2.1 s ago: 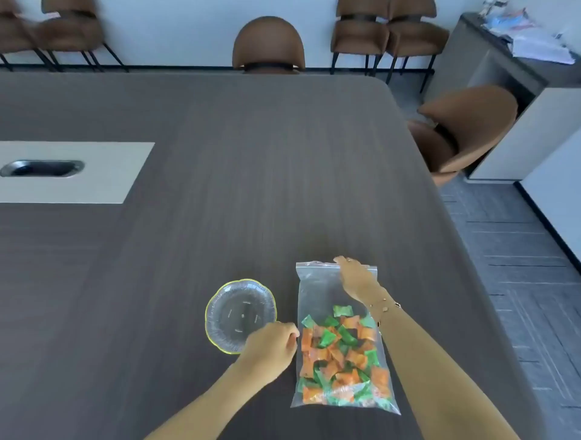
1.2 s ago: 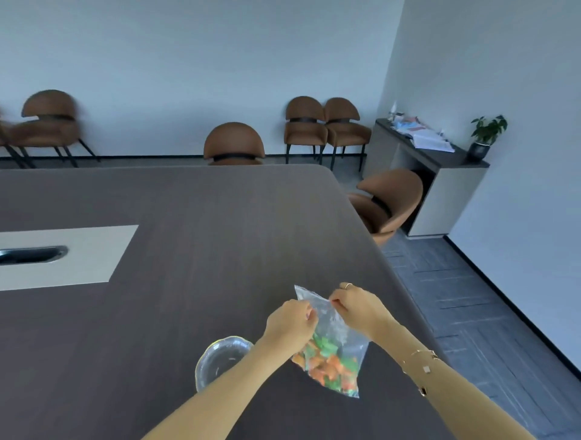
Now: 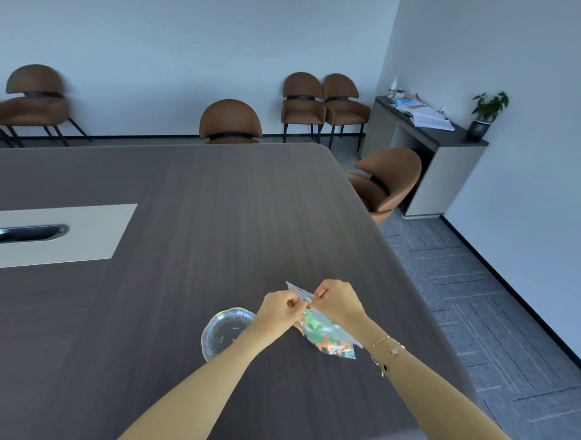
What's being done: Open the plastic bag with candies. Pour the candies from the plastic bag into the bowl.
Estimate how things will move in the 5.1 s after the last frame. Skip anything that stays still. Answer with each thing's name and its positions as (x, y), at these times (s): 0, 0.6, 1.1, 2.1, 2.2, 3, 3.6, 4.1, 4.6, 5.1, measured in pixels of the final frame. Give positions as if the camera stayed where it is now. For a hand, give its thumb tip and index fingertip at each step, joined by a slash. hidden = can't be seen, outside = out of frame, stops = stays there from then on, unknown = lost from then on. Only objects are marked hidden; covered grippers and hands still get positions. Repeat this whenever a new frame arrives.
clear plastic zip bag: (323, 327) (323, 328) (321, 330) (297, 311) (287, 309) (240, 356) (229, 350) (228, 345) (223, 338) (226, 335)
orange and green wrapped candies: (325, 336) (324, 337) (323, 341) (298, 348) (291, 351) (256, 387) (245, 369) (242, 358) (232, 344) (235, 345)
left hand: (303, 302)/(294, 316) (278, 325)/(269, 330) (274, 334)/(267, 342) (259, 390)/(265, 331) (263, 403)/(266, 327) (240, 387)/(236, 366) (230, 380)/(231, 366) (228, 378)/(224, 366) (219, 347)/(226, 328) (207, 329)/(205, 338)
right hand: (321, 298)/(319, 302) (344, 283)/(340, 275) (343, 281)/(343, 273) (300, 307)/(294, 317) (292, 304)/(287, 323) (230, 363)/(247, 355) (247, 384)/(242, 346) (246, 362)/(242, 344) (250, 331)/(245, 326) (249, 315)/(246, 307)

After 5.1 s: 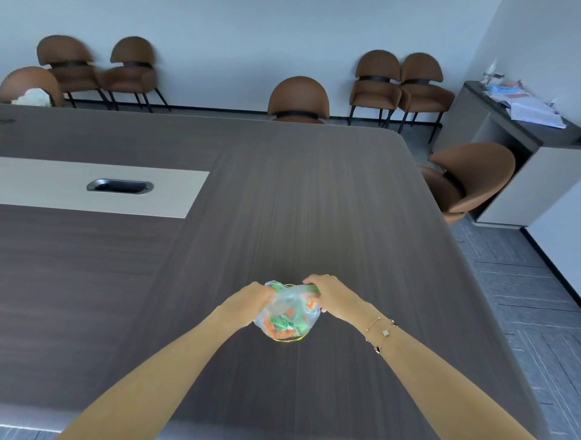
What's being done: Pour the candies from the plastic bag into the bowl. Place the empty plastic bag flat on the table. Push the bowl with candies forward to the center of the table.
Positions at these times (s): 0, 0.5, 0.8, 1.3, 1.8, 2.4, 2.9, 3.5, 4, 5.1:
clear plastic zip bag: (288, 308) (291, 301) (289, 295) (289, 293) (287, 278) (266, 238) (227, 276) (213, 303) (216, 306) (220, 299)
left hand: (269, 299)/(265, 307) (269, 285)/(267, 295) (267, 277)/(258, 284) (271, 267)/(262, 276) (262, 244)/(256, 251) (239, 213)/(243, 213) (204, 292)/(204, 299) (198, 323)/(203, 295) (206, 304)/(208, 287) (260, 307)/(265, 296)
right hand: (310, 294)/(307, 286) (308, 277)/(319, 288) (306, 270)/(318, 280) (305, 258)/(316, 266) (305, 235)/(313, 243) (283, 206)/(288, 214) (237, 335)/(241, 315) (220, 365)/(224, 331) (288, 301)/(283, 288) (312, 307)/(311, 304)

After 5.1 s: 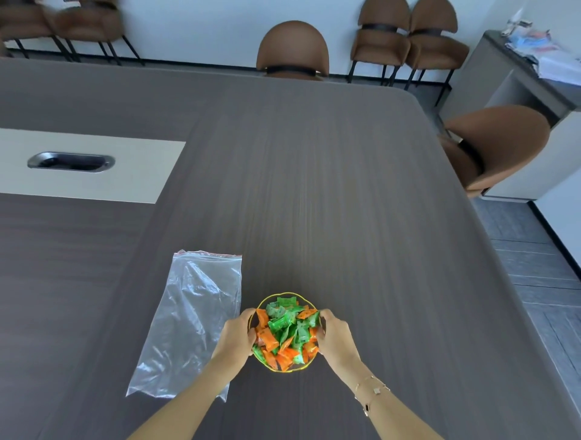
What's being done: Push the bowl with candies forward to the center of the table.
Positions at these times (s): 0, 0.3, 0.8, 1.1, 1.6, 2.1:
gold-rimmed glass bowl: (286, 332) (292, 321) (314, 227) (315, 181) (311, 176) (310, 177)
orange and green wrapped candies: (286, 333) (292, 323) (313, 231) (314, 187) (310, 181) (309, 182)
left hand: (251, 326)/(258, 309) (254, 316)/(261, 297) (278, 219)/(288, 208) (285, 175)/(291, 167) stops
right hand: (318, 324)/(315, 317) (328, 316)/(324, 308) (352, 226)/(345, 222) (343, 175)/(339, 176) (334, 172)/(331, 172) (333, 171)/(330, 171)

